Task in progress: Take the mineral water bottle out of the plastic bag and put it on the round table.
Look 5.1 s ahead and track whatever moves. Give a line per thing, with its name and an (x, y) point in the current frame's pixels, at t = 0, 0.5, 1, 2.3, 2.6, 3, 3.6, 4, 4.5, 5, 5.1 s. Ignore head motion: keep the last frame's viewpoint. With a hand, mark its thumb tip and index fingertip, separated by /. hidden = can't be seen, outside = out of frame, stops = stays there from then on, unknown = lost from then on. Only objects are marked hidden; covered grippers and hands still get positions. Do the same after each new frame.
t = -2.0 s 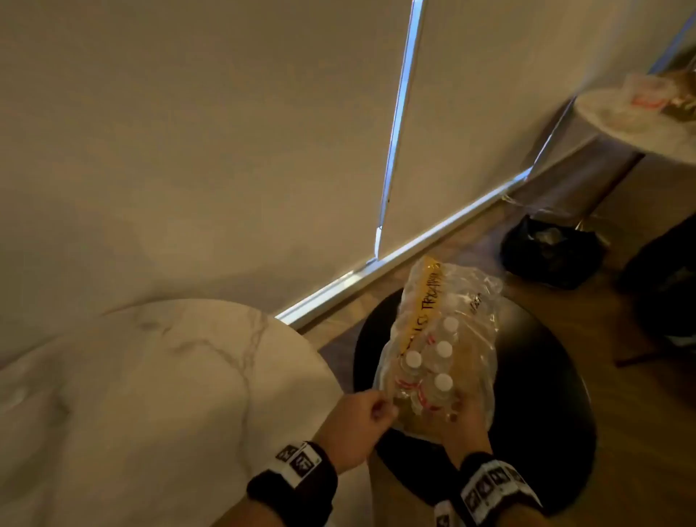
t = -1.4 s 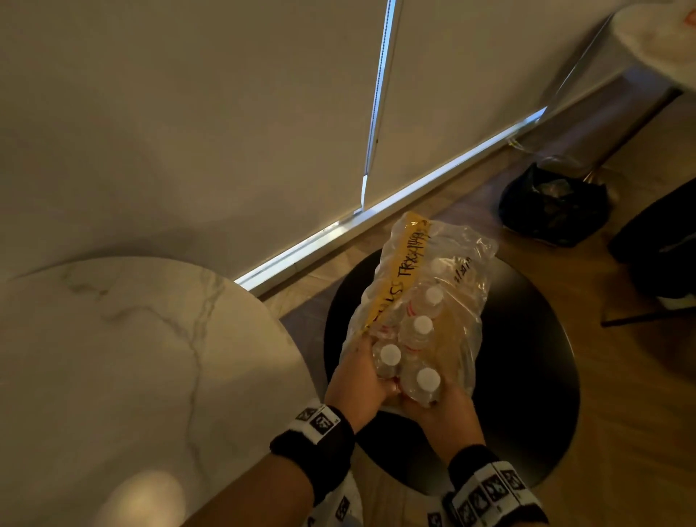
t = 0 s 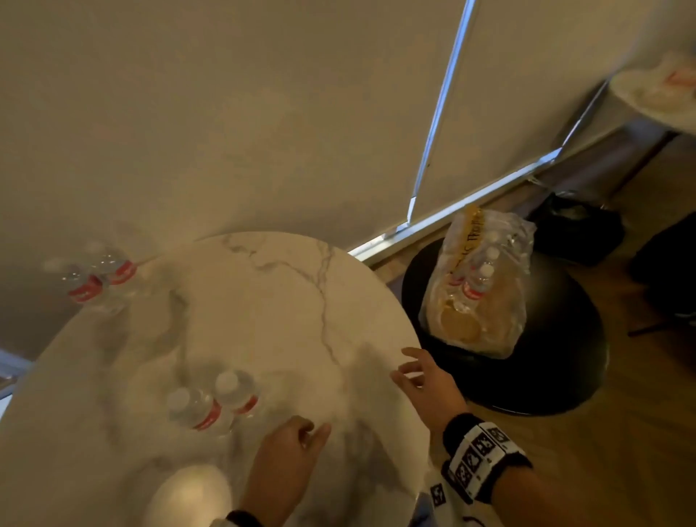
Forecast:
red-label water bottle: hidden hidden (467, 269) (191, 473) (193, 467) stops
red-label water bottle: (475, 284) (475, 284) (486, 288) (245, 444) stops
red-label water bottle: hidden hidden hidden hidden hidden hidden (466, 262) (471, 296) (296, 500) (205, 526) (213, 519)
red-label water bottle: (482, 267) (482, 267) (482, 267) (482, 267) (482, 267) (482, 267) (483, 279) (498, 305) (340, 467) (267, 476) (268, 477)
left hand: (331, 430)/(319, 434) (466, 296)/(465, 308) (476, 282)/(471, 261) (231, 486)/(204, 460) (287, 504)/(270, 520) (454, 319)/(450, 320) (475, 275)/(476, 268) (488, 312)/(469, 283) (335, 497)/(297, 473) (246, 519)/(219, 516) outside/(226, 515)
right hand: (392, 374)/(401, 354) (470, 295)/(488, 291) (473, 297)/(477, 285) (229, 486)/(254, 426) (360, 401)/(366, 392) (480, 286)/(488, 286) (475, 281)/(482, 266) (494, 312)/(495, 289) (322, 510)/(328, 463) outside/(259, 465) outside/(274, 456)

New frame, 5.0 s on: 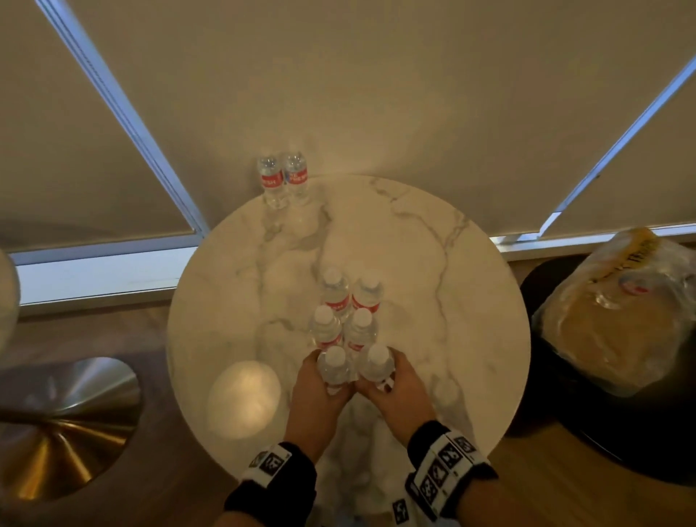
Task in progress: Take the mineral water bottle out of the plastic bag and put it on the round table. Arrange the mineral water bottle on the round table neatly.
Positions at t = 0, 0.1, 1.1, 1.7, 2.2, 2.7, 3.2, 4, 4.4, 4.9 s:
clear plastic bag with yellow tape: (618, 310) (618, 310) (634, 296) (630, 302) (630, 302) (588, 324) (600, 309) (583, 312) stops
red-label water bottle: hidden hidden hidden hidden (645, 297) (618, 336) (629, 331) (378, 410) stops
red-label water bottle: (633, 286) (633, 286) (636, 286) (671, 342) (686, 337) (668, 355) (690, 349) (419, 399) stops
left hand: (362, 378)/(347, 364) (364, 396)/(341, 373) (610, 309)/(605, 307) (629, 296)/(627, 309) (648, 295)/(640, 294) (627, 354)/(611, 333) (653, 356)/(631, 315) (405, 427)/(378, 381) (360, 429)/(348, 402) (340, 288)/(339, 260)
right hand: (353, 385)/(376, 351) (360, 394)/(385, 352) (632, 284)/(625, 286) (656, 344)/(673, 322) (672, 343)/(689, 317) (644, 359)/(655, 337) (663, 362)/(675, 338) (397, 424)/(410, 383) (442, 414)/(427, 378) (357, 292)/(366, 273)

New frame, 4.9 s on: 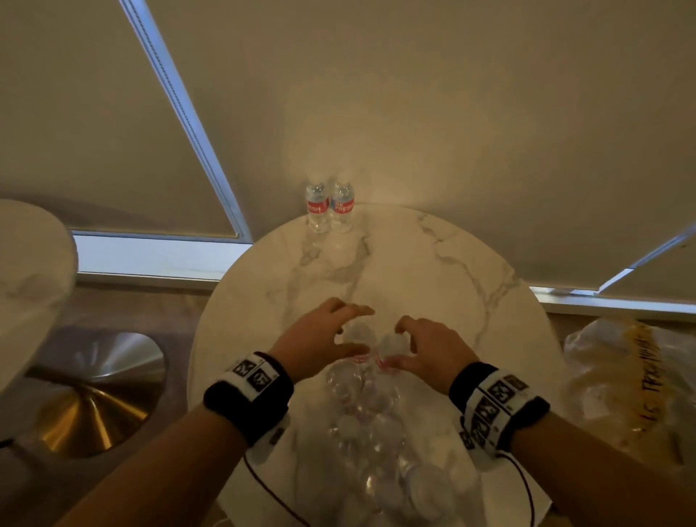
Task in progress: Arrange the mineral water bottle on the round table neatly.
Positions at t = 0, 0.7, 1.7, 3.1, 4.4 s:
red-label water bottle: (358, 342) (382, 227) (367, 198) stops
red-label water bottle: (393, 348) (411, 229) (391, 200) stops
red-label water bottle: (346, 382) (346, 382) (346, 382) (318, 221) (320, 221)
red-label water bottle: (381, 391) (381, 391) (381, 391) (340, 221) (344, 222)
red-label water bottle: (350, 437) (350, 437) (350, 437) hidden (348, 411)
red-label water bottle: (386, 442) (386, 442) (386, 442) hidden (385, 416)
left hand: (367, 351)/(371, 318) (387, 215)/(390, 202) (363, 252)/(365, 244) (319, 211)/(324, 199) (356, 413)/(362, 389)
right hand: (384, 358)/(398, 336) (419, 216)/(418, 209) (414, 266)/(416, 249) (342, 209)/(338, 197) (392, 414)/(384, 394)

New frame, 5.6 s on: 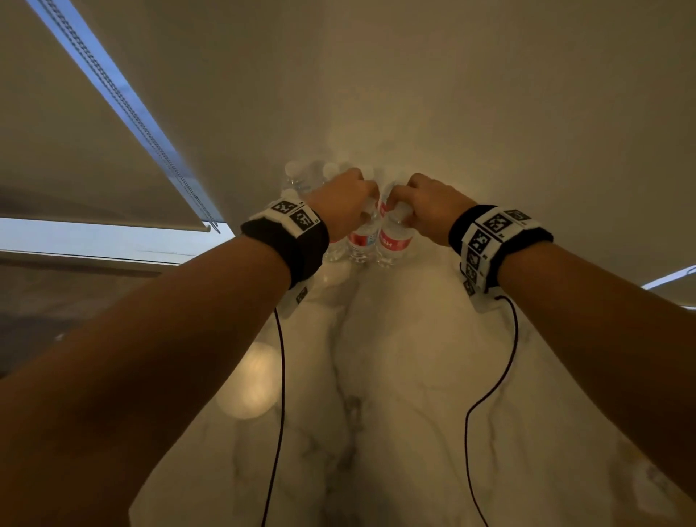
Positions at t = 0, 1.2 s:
red-label water bottle: (364, 229) (373, 285)
red-label water bottle: (396, 231) (413, 290)
left hand: (369, 216)/(375, 196) outside
right hand: (405, 224)/(390, 205) outside

